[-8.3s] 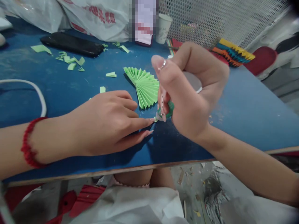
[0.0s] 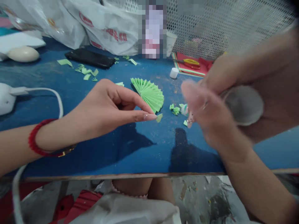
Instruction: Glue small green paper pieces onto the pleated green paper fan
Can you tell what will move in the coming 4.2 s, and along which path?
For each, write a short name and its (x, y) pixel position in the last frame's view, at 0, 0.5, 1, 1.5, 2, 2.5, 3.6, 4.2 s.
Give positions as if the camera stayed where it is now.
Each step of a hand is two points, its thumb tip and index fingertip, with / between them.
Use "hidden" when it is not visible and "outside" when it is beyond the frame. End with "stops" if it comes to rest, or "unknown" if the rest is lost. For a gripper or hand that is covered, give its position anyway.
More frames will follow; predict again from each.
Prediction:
pleated green paper fan: (150, 94) (150, 94) (150, 94) (150, 94) (149, 98) (149, 98) (147, 98) (147, 100)
green and white glue stick: hidden (194, 126) (194, 132) (212, 91) (175, 106) (172, 109) (191, 108) (191, 108)
small green paper piece: hidden (147, 127) (145, 130) (163, 91) hidden hidden (168, 104) (169, 104)

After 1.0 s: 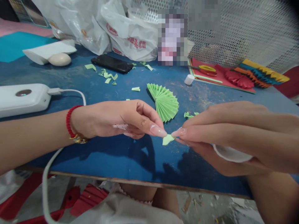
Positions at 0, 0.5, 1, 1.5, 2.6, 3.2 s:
green and white glue stick: (230, 152) (248, 106) (193, 114) (190, 117) (212, 118) (212, 118)
small green paper piece: (168, 139) (188, 100) hidden hidden (186, 112) (187, 112)
left hand: (165, 136)/(158, 136) (165, 121)/(165, 118) (158, 119)/(166, 113) (158, 119)/(166, 111) (154, 118)/(162, 104) (150, 106)/(162, 94)
right hand: (184, 126)/(187, 141) (203, 101)/(202, 107) (181, 114)/(176, 117) (180, 115)/(175, 118) (200, 117)/(194, 120) (200, 116)/(194, 118)

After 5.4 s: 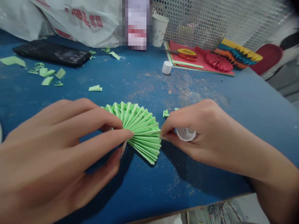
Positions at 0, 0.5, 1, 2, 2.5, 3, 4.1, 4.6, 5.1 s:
right hand: (168, 132)/(164, 140) (168, 132)/(166, 139) (169, 130)/(166, 138) (174, 133)/(168, 138) unknown

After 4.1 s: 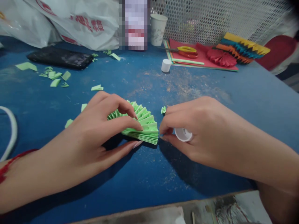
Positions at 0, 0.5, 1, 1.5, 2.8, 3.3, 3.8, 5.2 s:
pleated green paper fan: (143, 123) (142, 122) (142, 122) (142, 122) (140, 119) (140, 115) (136, 114) (133, 116)
green and white glue stick: (184, 133) (181, 134) (181, 132) (180, 133) (185, 129) (171, 146) (176, 129) (180, 132)
left hand: (136, 136)/(142, 131) (135, 138)/(143, 129) (134, 139)/(143, 131) (135, 138)/(143, 133) (137, 129)/(142, 133) (138, 131)/(141, 133) (132, 136)/(139, 128) (128, 158)/(132, 152)
right hand: (167, 129)/(170, 137) (166, 127)/(167, 136) (168, 125)/(165, 136) (167, 127)/(166, 138) (168, 129)/(162, 125) (157, 131)/(159, 136) (153, 131)/(164, 124) (168, 127)/(158, 126)

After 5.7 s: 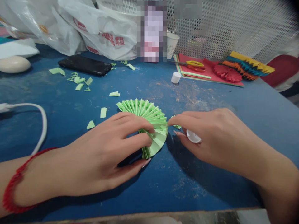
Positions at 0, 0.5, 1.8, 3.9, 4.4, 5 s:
pleated green paper fan: (149, 121) (150, 118) (148, 108) (126, 146) stops
green and white glue stick: (193, 136) (196, 128) (186, 156) (167, 175) (165, 170) (168, 180)
small green paper piece: hidden hidden (158, 154) hidden hidden (154, 164)
left hand: (143, 154)/(151, 150) (144, 148)/(152, 145) (142, 150)/(153, 150) (139, 179)/(138, 164) (133, 179)/(140, 167) (134, 183)/(139, 169)
right hand: (184, 130)/(176, 128) (187, 125)/(183, 125) (171, 149)/(172, 153) (127, 132)/(166, 161) (125, 131)/(161, 153) (119, 132)/(160, 166)

